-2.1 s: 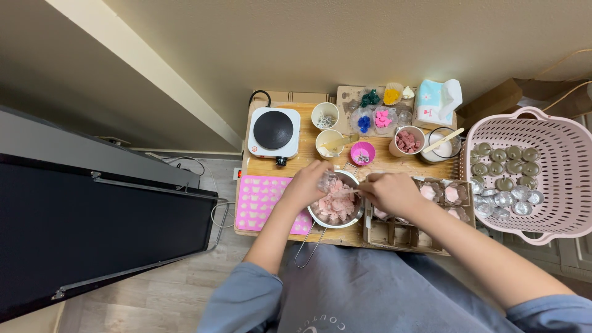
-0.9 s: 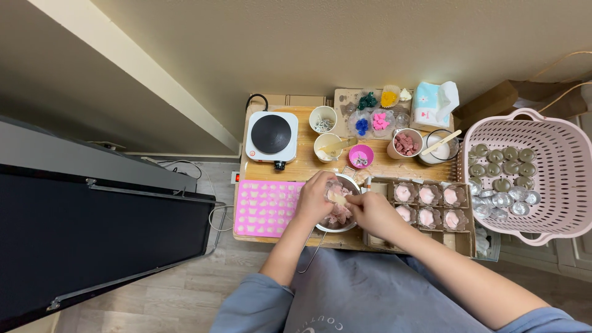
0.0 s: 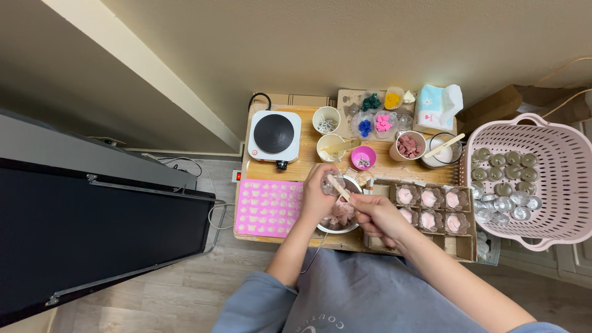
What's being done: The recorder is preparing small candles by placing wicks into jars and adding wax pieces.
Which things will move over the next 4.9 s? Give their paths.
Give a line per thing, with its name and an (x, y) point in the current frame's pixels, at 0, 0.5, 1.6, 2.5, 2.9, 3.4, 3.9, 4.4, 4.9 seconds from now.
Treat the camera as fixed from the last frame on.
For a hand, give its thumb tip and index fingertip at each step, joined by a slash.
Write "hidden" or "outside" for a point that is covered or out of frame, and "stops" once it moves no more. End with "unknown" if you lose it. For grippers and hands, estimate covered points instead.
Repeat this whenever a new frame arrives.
small faceted glass jar: (331, 184) (333, 190) (335, 196) (340, 198) (342, 197) (333, 193) (334, 192) (340, 185) (334, 184)
flat wooden stick: (340, 189) (343, 191) (343, 195) (347, 195) (352, 194) (356, 184) (347, 187) (353, 188) (341, 190)
left hand: (343, 189)/(335, 171) (343, 192)/(339, 176) (346, 205)/(343, 187) (348, 209)/(351, 190) (348, 208)/(354, 189) (337, 210)/(345, 185) (344, 210)/(347, 187) (348, 190)/(339, 171) (337, 189)/(328, 168)
right hand: (355, 203)/(346, 200) (354, 200)/(351, 194) (358, 200)/(358, 198) (363, 197)/(362, 193) (372, 197)/(369, 194) (375, 187)/(371, 182) (363, 192)/(365, 191) (367, 194)/(367, 194) (353, 196)/(352, 200)

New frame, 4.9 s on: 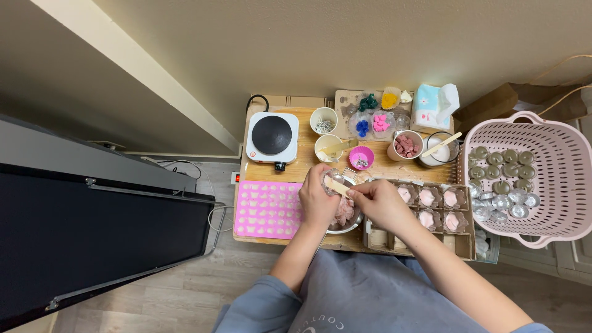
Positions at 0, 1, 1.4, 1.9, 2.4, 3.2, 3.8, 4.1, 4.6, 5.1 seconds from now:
small faceted glass jar: (332, 182) (308, 176) (313, 186) (307, 183) (302, 189) (309, 200) (308, 206) (315, 207) (369, 193) (374, 189)
flat wooden stick: (339, 188) (353, 195) (347, 194) (344, 194) (343, 196) (344, 188) (341, 199) (344, 194) (397, 176) (414, 180)
left hand: (335, 188)/(326, 166) (324, 178)/(310, 165) (325, 188)/(318, 173) (331, 190)/(314, 175) (323, 193)/(307, 183) (325, 199)/(304, 186) (325, 204)/(301, 191) (332, 206)/(310, 190) (375, 202)/(363, 173) (373, 201)/(361, 177)
right hand: (352, 194)/(351, 198) (366, 200)/(363, 193) (362, 212)/(354, 201) (361, 204)/(357, 197) (365, 209)/(354, 193) (364, 202)/(352, 187) (364, 207)/(351, 197) (363, 202)/(360, 195) (413, 189)/(406, 194) (431, 196)/(421, 202)

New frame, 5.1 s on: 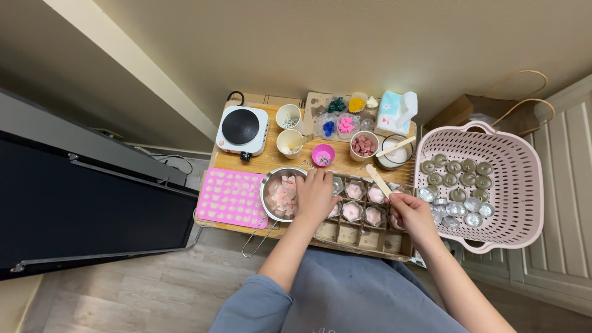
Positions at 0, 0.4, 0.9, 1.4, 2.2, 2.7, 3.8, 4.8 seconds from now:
small faceted glass jar: (336, 186) hidden hidden hidden hidden (327, 167) (327, 167) hidden
flat wooden stick: (379, 181) (383, 180) (385, 182) (382, 179) (339, 162) (315, 170) (308, 179) (307, 171)
small faceted glass jar: (353, 190) (353, 190) (357, 189) (357, 187) (305, 175) (290, 168) (289, 178) (283, 172)
left hand: (339, 200)/(329, 176) (357, 198)/(342, 176) (362, 200)/(344, 182) (362, 199)/(345, 184) (333, 192)/(318, 165) (315, 181)/(306, 165) (311, 187)/(302, 174) (304, 188)/(299, 162)
right hand: (394, 197)/(385, 202) (398, 197)/(389, 202) (399, 199)/(390, 203) (395, 197)/(387, 203) (352, 180)/(345, 186) (335, 183)/(334, 174) (332, 190)/(320, 181) (326, 175)/(323, 169)

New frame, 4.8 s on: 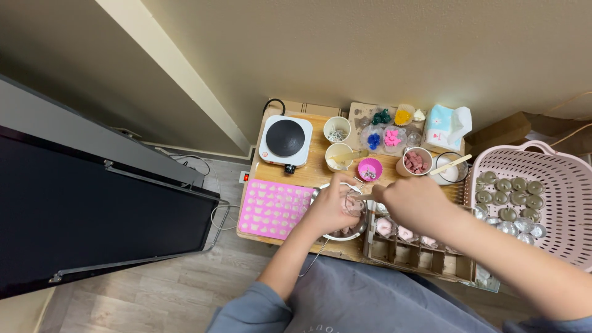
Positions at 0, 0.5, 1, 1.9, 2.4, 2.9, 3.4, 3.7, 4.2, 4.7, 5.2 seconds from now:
flat wooden stick: (364, 197) (354, 186) (351, 191) (360, 185) (357, 185) (348, 195) (355, 198) (355, 185) (348, 188) (347, 194) (352, 202)
small faceted glass jar: (352, 203) (344, 190) (344, 195) (349, 188) (343, 188) (341, 199) (346, 206) (341, 193) (343, 191) (342, 201) (345, 213)
left hand: (358, 215)/(353, 185) (360, 197)/(347, 179) (357, 204)/(347, 188) (357, 205)/(345, 174) (357, 199)/(349, 178) (349, 209)/(346, 191) (349, 219)/(353, 196) (349, 208)/(343, 182) (355, 200)/(348, 183) (348, 209)/(347, 194) (344, 222)/(354, 201)
right hand: (387, 204)/(381, 197) (392, 206)/(376, 184) (387, 210)/(372, 185) (385, 196)/(377, 186) (388, 204)/(374, 181) (380, 211)/(369, 192) (381, 208)/(362, 198) (385, 206)/(370, 189) (377, 209)/(370, 188) (377, 210)/(364, 192) (379, 211)/(359, 198)

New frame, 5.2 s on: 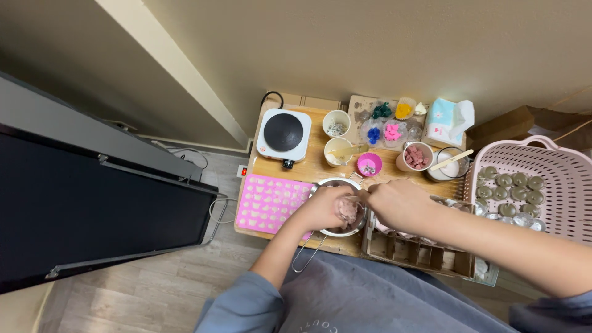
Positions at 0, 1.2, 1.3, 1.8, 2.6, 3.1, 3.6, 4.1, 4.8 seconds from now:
small faceted glass jar: (346, 208) (344, 201) (345, 205) (342, 201) (337, 193) (340, 195) (344, 199) (347, 195) (347, 193)
left hand: (345, 218)/(356, 197) (349, 213)/(348, 197) (349, 214)/(349, 198) (337, 209)/(348, 194) (327, 192)/(337, 180) (344, 200)/(338, 186) (349, 206)/(346, 188) (343, 199)/(346, 181) (353, 202)/(345, 177)
right hand: (381, 206)/(361, 194) (374, 205)/(357, 184) (375, 206)/(356, 184) (374, 205)/(359, 191) (372, 201)/(371, 194) (374, 208)/(372, 196) (369, 206)/(364, 203) (380, 203)/(376, 198) (377, 199)/(370, 195)

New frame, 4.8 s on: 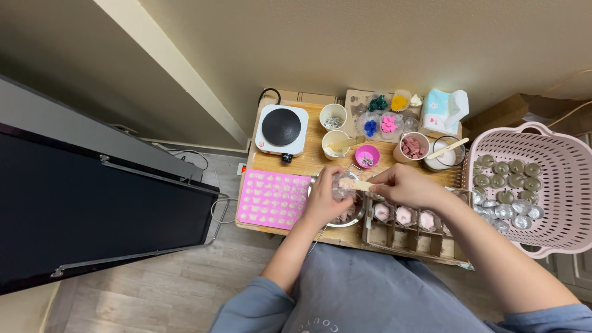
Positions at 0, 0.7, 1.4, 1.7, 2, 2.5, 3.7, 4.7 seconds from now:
flat wooden stick: (356, 184) (353, 193) (345, 183) (347, 191) (353, 186) (346, 197) (355, 195) (359, 186)
small faceted glass jar: (344, 186) (327, 180) (337, 187) (339, 191) (338, 189) (341, 198) (344, 193) (331, 188)
left hand: (351, 195)/(342, 171) (328, 190)/(324, 163) (346, 195)/(336, 178) (348, 199)/(341, 181) (353, 198)/(344, 182) (353, 211)/(346, 193) (341, 201)/(335, 186) (342, 195)/(333, 177)
right hand: (374, 191)/(367, 187) (373, 202)/(365, 192) (371, 200)/(364, 188) (370, 201)/(360, 192) (372, 195)/(367, 192) (372, 201)/(360, 193) (380, 208)/(373, 203) (379, 193)/(376, 188)

